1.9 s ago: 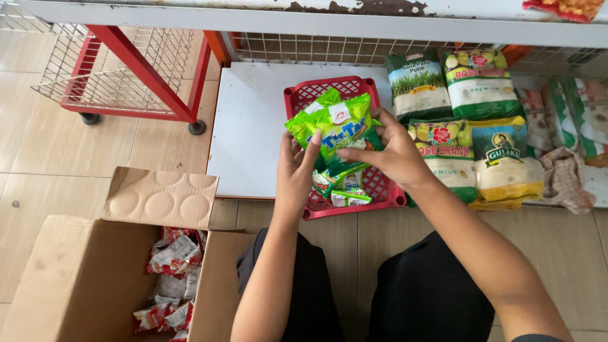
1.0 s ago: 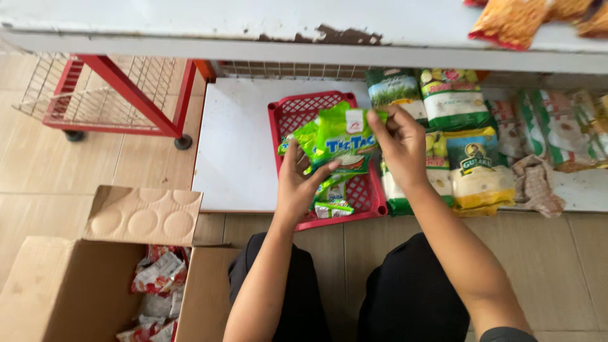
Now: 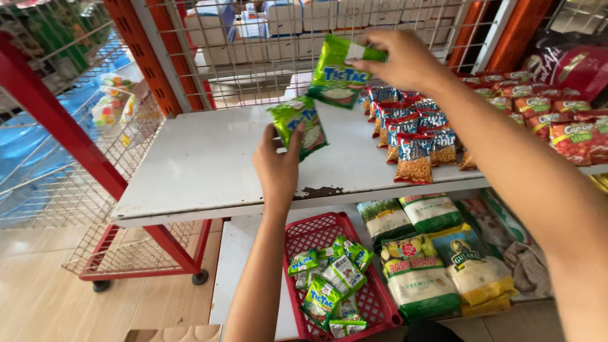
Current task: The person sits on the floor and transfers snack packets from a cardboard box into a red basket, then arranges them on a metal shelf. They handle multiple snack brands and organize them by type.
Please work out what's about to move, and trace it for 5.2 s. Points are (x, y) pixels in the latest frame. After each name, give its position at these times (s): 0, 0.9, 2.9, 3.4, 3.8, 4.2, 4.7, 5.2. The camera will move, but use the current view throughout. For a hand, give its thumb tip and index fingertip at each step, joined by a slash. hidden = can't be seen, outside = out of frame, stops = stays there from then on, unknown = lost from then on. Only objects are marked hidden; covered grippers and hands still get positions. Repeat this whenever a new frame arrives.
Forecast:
green TicTac snack packet: (342, 73) (330, 105) hidden hidden hidden hidden hidden hidden
green TicTac snack packet: (298, 126) (293, 123) (325, 140) stops
green TicTac snack packet: (344, 276) (344, 276) (344, 276) (344, 276) (327, 286) (309, 269) (281, 270) (284, 268)
green TicTac snack packet: (321, 301) (321, 301) (321, 301) (321, 301) (321, 301) (321, 301) (309, 311) (337, 286)
left hand: (301, 130)/(290, 135) (291, 125)/(283, 132) (294, 144)/(288, 128) (320, 260)/(305, 242) (317, 283)/(311, 272) (316, 272)/(310, 259) (279, 273)/(282, 266) (278, 270)/(282, 268)
right hand: (356, 66)/(358, 51) (344, 110)/(332, 98) (340, 126)/(353, 108) (339, 264)/(339, 251) (327, 296)/(341, 284) (324, 290)/(322, 272) (315, 306)/(325, 297) (348, 276)/(345, 265)

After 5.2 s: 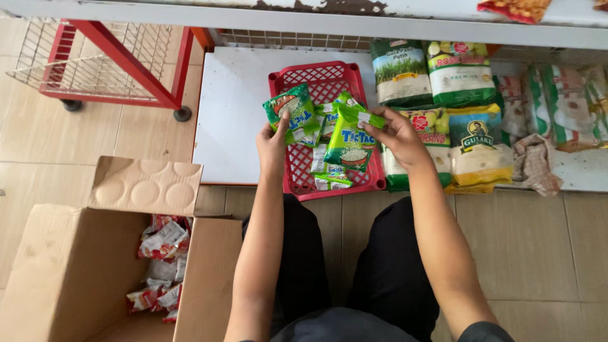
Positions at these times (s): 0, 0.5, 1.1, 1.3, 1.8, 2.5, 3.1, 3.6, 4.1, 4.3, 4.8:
green TicTac snack packet: (293, 114) (327, 104) outside outside outside outside outside outside outside hidden hidden
green TicTac snack packet: (353, 136) (355, 119) outside outside outside outside outside hidden hidden hidden hidden
green TicTac snack packet: (323, 160) (323, 160) (323, 160) (323, 160) (323, 160) (323, 160) (323, 160) (323, 160) (323, 160) (323, 160) (336, 159)
left hand: (286, 115)/(290, 114) (317, 124)/(320, 111) outside outside outside outside outside outside outside (333, 88)/(352, 74) (311, 137)/(311, 133)
right hand: (366, 129)/(365, 117) (363, 112)/(364, 101) outside outside outside outside outside outside outside (408, 97)/(402, 47) (332, 181)/(337, 160)

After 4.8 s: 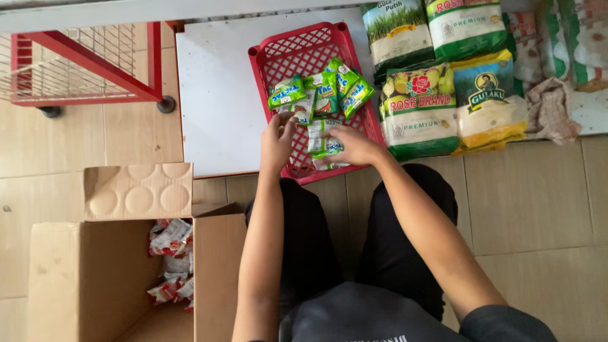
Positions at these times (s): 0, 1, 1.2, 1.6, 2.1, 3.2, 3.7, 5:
green TicTac snack packet: (323, 136) (327, 112) (335, 119) (321, 108) (325, 125) (276, 100) (305, 122) (334, 92)
green TicTac snack packet: (329, 162) (329, 162) (329, 162) (329, 162) (329, 162) (339, 110) (340, 128) (368, 127)
left hand: (292, 118)/(292, 113) (320, 124)/(317, 103) (337, 132)/(330, 113) (313, 115)/(304, 108) (307, 112)/(304, 101) (250, 115)/(256, 113) (297, 116)/(292, 105) (328, 111)/(325, 107)
right hand: (322, 160)/(324, 136) (371, 92)/(356, 82) (356, 99)/(350, 95) (352, 103)/(349, 103) (349, 106)/(346, 104) (340, 110)/(338, 97) (341, 123)/(344, 103) (389, 117)/(387, 114)

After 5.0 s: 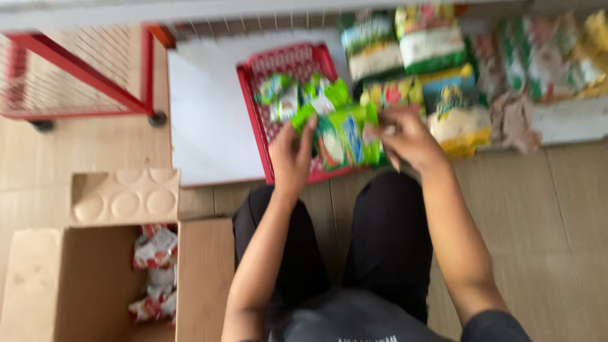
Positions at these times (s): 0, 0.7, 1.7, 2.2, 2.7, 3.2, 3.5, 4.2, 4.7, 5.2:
green TicTac snack packet: (318, 106) outside outside outside outside outside outside outside outside outside
green TicTac snack packet: (349, 138) outside outside outside outside outside outside outside outside outside
left hand: (313, 123)/(310, 120) outside outside outside outside outside outside outside outside outside
right hand: (368, 130)/(367, 128) outside outside unknown

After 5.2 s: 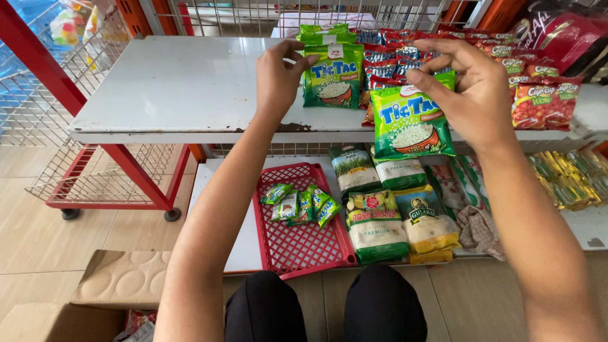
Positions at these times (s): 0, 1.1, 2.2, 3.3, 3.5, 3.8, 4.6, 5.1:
green TicTac snack packet: (411, 119) (353, 83) (333, 86) hidden hidden (352, 117) stops
green TicTac snack packet: (333, 76) (348, 87) stops
green TicTac snack packet: (306, 206) (306, 206) (306, 206) (312, 212) (311, 211) (310, 213) (315, 222) (347, 203)
green TicTac snack packet: (326, 209) (326, 209) (326, 209) (324, 219) (324, 230) (323, 232) (330, 246) (351, 247)
left hand: (314, 58)/(301, 47) (338, 107)/(315, 73) (328, 122)/(298, 60) (293, 231)/(291, 225) (291, 229)/(288, 226) (295, 226)/(292, 221) (264, 161)/(266, 134) (268, 169)/(276, 133)
right hand: (410, 79)/(420, 47) (360, 62)/(361, 43) (341, 117)/(341, 63) (312, 212)/(331, 192) (309, 209)/(329, 204) (312, 209)/(322, 206) (325, 221)/(327, 220) (366, 215)/(366, 210)

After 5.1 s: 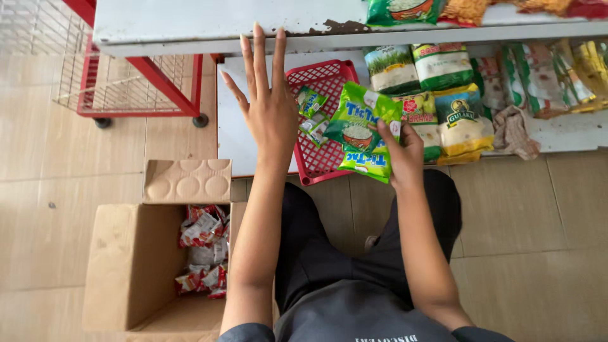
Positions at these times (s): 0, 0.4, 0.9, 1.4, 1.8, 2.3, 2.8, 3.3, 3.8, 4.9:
green TicTac snack packet: (363, 118) (381, 114) (356, 126) (346, 138) (334, 169) (322, 169) outside outside outside hidden
green TicTac snack packet: (367, 163) (378, 170) (353, 182) (285, 148) (274, 161) (264, 158) outside outside outside outside
left hand: (271, 83)/(277, 36) (283, 80)/(266, 36) (325, 156)/(321, 127) (289, 175)/(270, 155) (294, 183)/(255, 160) (283, 178)/(252, 151) outside outside outside outside
right hand: (382, 127)/(381, 121) (404, 121)/(420, 100) (385, 135)/(395, 113) (376, 135)/(377, 133) (353, 146)/(364, 117) (342, 149)/(336, 130) outside outside outside outside

